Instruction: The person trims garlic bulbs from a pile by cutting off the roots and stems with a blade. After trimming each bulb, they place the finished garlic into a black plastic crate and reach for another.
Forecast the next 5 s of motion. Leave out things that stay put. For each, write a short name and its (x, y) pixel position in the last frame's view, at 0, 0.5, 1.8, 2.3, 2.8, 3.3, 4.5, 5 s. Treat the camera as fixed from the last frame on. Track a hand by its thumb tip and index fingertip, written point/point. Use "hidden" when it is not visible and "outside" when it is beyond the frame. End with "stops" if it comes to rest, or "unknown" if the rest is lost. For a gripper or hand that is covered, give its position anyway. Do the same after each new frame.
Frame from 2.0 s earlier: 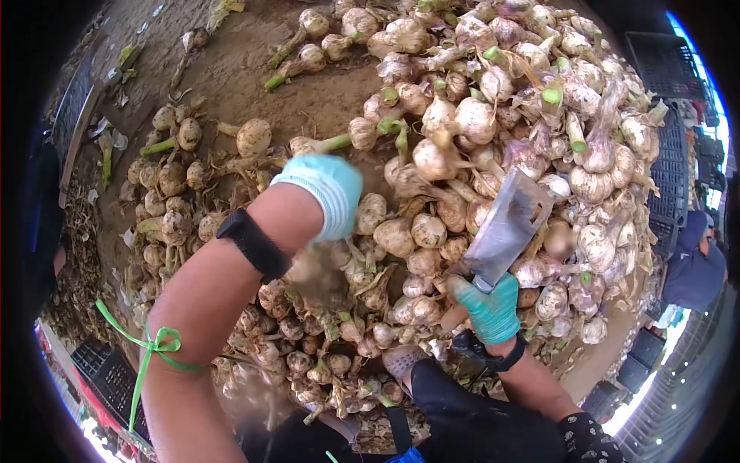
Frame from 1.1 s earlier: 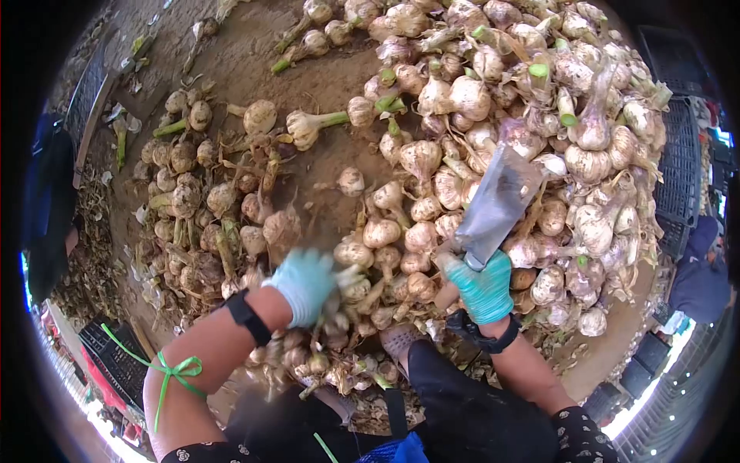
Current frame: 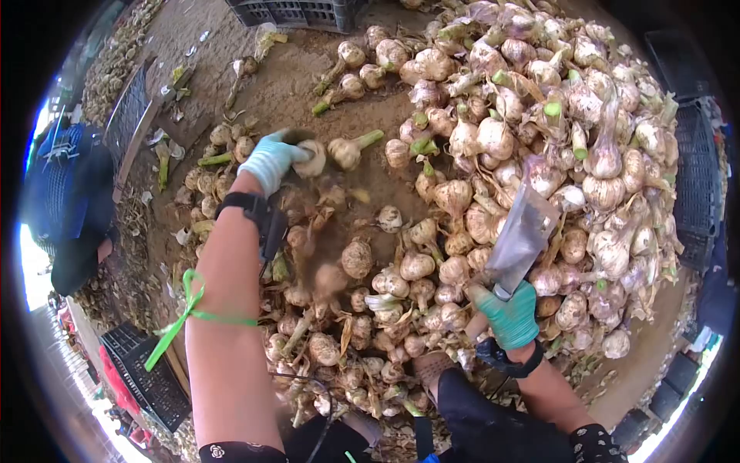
steel cleaver: (521, 241) (520, 242) (512, 240) (410, 91) outside (623, 94) (603, 85) (605, 82)
garlic bulb with green stalk: (346, 153) (348, 152) (388, 183) stops
left hand: (311, 155)/(312, 136) (352, 144)/(329, 110) (255, 212)/(255, 190) (249, 208)/(232, 164) (250, 199)/(234, 154) (260, 186)/(258, 145) (300, 82)/(300, 68) (403, 50)/(403, 43)
right hand: (476, 288)/(480, 285) (476, 289)/(482, 286) (475, 294)/(477, 283) (404, 181)/(416, 171) (448, 52)/(468, 54) (632, 134)/(648, 137) (610, 127)/(628, 130) (609, 124)/(629, 126)

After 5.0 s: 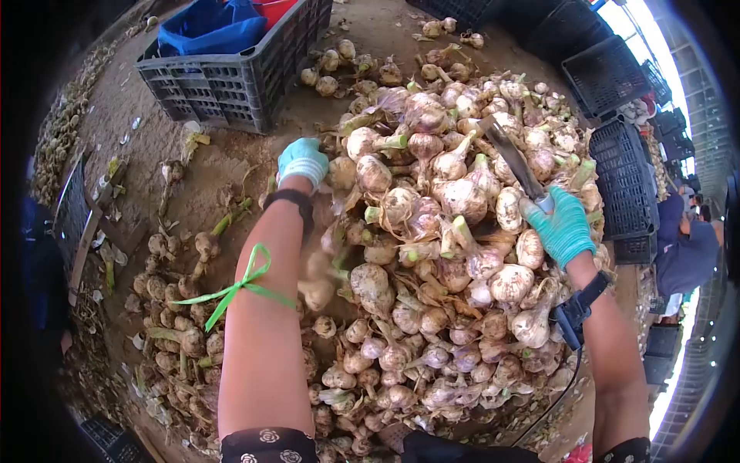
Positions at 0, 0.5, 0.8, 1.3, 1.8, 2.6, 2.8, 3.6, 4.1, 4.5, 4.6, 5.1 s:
steel cleaver: (516, 162) (517, 162) (516, 158) (518, 157) (555, 143) hidden hidden outside outside outside outside (339, 459)
left hand: (317, 155)/(317, 144) (257, 166)/(268, 161) (240, 208)/(231, 184) (244, 324)/(235, 306) (195, 423)/(179, 401) unknown
right hand: (520, 207)/(542, 197) (523, 206)/(545, 192) (526, 203)/(540, 200) (528, 199)/(541, 196) (559, 205)/(572, 187) unknown

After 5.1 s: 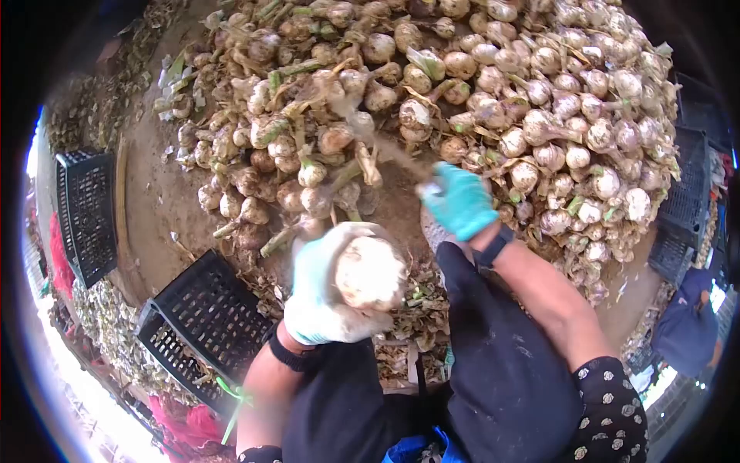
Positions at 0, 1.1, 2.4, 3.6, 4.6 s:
steel cleaver: (379, 141) (509, 147) (634, 265) (410, 79) (443, 129)
large muddy garlic bulb: hidden hidden hidden (324, 196) (480, 184)
left hand: (380, 270)/(367, 226) (359, 153)/(373, 130) (444, 321)/(434, 310) (365, 236)/(324, 161) (372, 232)/(373, 170)
right hand: (421, 195)/(427, 189) (497, 204)/(505, 195) (609, 314)/(615, 295) (400, 157)/(409, 149) (429, 187)/(440, 174)

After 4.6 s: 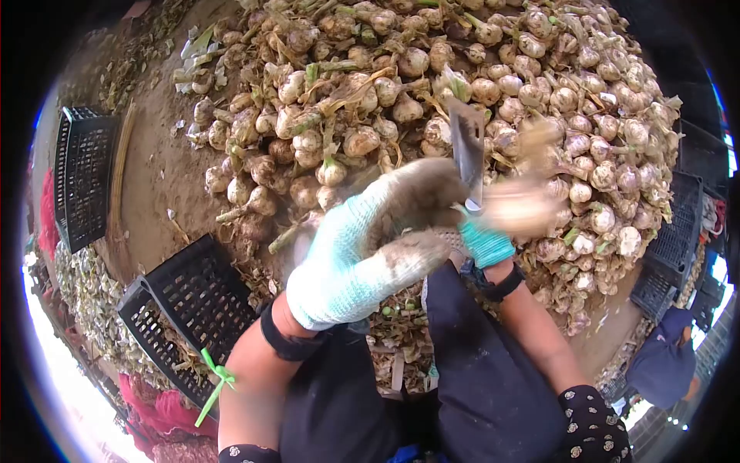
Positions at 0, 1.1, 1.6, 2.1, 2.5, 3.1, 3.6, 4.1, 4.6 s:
steel cleaver: (467, 150) (350, 254) (397, 174) (478, 160) (464, 151) (381, 192) (349, 263) (479, 145) (400, 183)
garlic bulb with pale stalk: hidden (371, 205) (379, 226) (480, 142) hidden hidden hidden hidden hidden
garlic bulb with thick stalk: hidden hidden hidden (421, 136) (406, 137) (395, 216) (372, 214) (407, 233) (397, 243)
left hand: (417, 238)/(423, 181) (372, 224)/(365, 191) (387, 242)/(395, 206) (417, 206)/(403, 114) (395, 175)/(375, 140) (401, 243)/(392, 196) (358, 221)/(367, 190) (424, 263)/(417, 211) (403, 229)/(404, 212)
right hand: (447, 203)/(457, 193) (417, 241)/(416, 219) (426, 217)/(434, 200) (453, 207)/(460, 196) (459, 203)/(466, 194) (431, 231)/(436, 208) (423, 255)/(417, 232) (451, 210)/(453, 206) (437, 233)/(444, 206)

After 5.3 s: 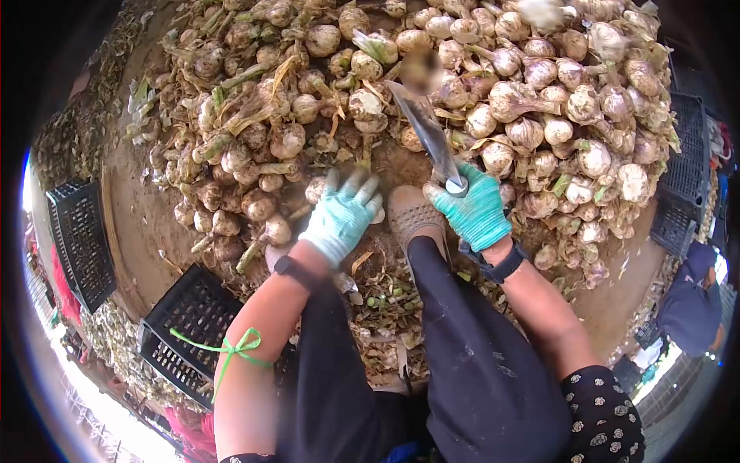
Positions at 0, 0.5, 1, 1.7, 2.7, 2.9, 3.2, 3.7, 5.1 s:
steel cleaver: (423, 131) (401, 146) (452, 120) (289, 271) (308, 219) (377, 123) (381, 134) (280, 264) (335, 169)
garlic bulb with long thin stalk: (344, 196) (335, 179) hidden hidden hidden hidden hidden hidden hidden
garlic bulb with green stalk: hidden hidden (319, 192) (303, 221) (300, 246) (328, 213) hidden hidden hidden
garlic bulb with green stalk: hidden hidden hidden hidden hidden (220, 251) (267, 233) (281, 229) (292, 243)
left hand: (357, 221)/(378, 193) (314, 175)/(344, 159) (333, 207)/(295, 189) (322, 254)/(307, 211) (308, 243)/(303, 214) (300, 266)/(294, 182) (286, 244)/(271, 214) (282, 269)/(279, 227) (294, 248)/(283, 210)
right hand: (428, 187)/(438, 174) (415, 201)/(424, 186) (423, 183)/(430, 178) (360, 244)/(350, 230) (365, 214)/(362, 190) (392, 191)/(402, 174) (385, 192)/(399, 177) (349, 255)/(330, 226) (378, 198)/(383, 183)

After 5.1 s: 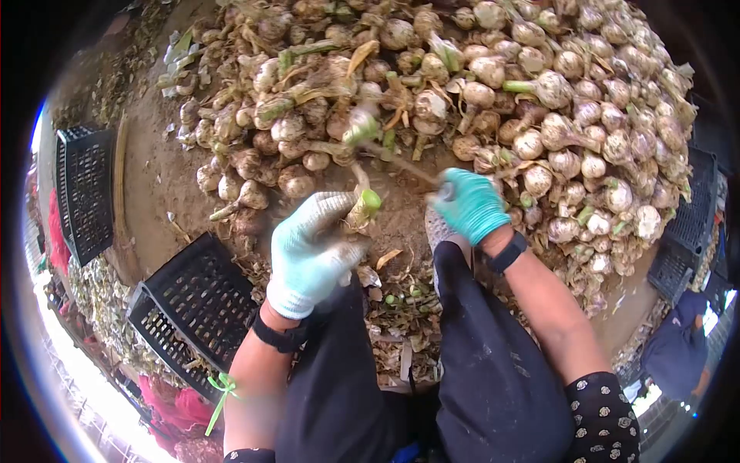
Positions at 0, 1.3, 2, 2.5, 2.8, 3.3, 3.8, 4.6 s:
steel cleaver: (395, 161) (341, 191) (355, 224) (330, 250) (356, 209) (441, 118) (474, 127) (411, 175)
garlic bulb with green stalk: (345, 226) (551, 90) stops
muddy garlic bulb with long stalk: (296, 182) (315, 191) (351, 215) (351, 199) (355, 229) (377, 218) (402, 231) (361, 222)
left hand: (361, 229)/(352, 189) (337, 207)/(299, 181) (380, 247)/(360, 196) (379, 224)/(349, 173) (381, 250)/(371, 201) (370, 215)/(327, 171) (388, 224)/(371, 220) (375, 235)/(375, 208)
right hand: (434, 196)/(440, 184) (386, 222)/(393, 199) (414, 210)/(415, 194) (406, 240)/(404, 219) (416, 214)/(415, 196) (401, 216)/(398, 201) (440, 192)/(445, 184) (450, 203)/(456, 190)

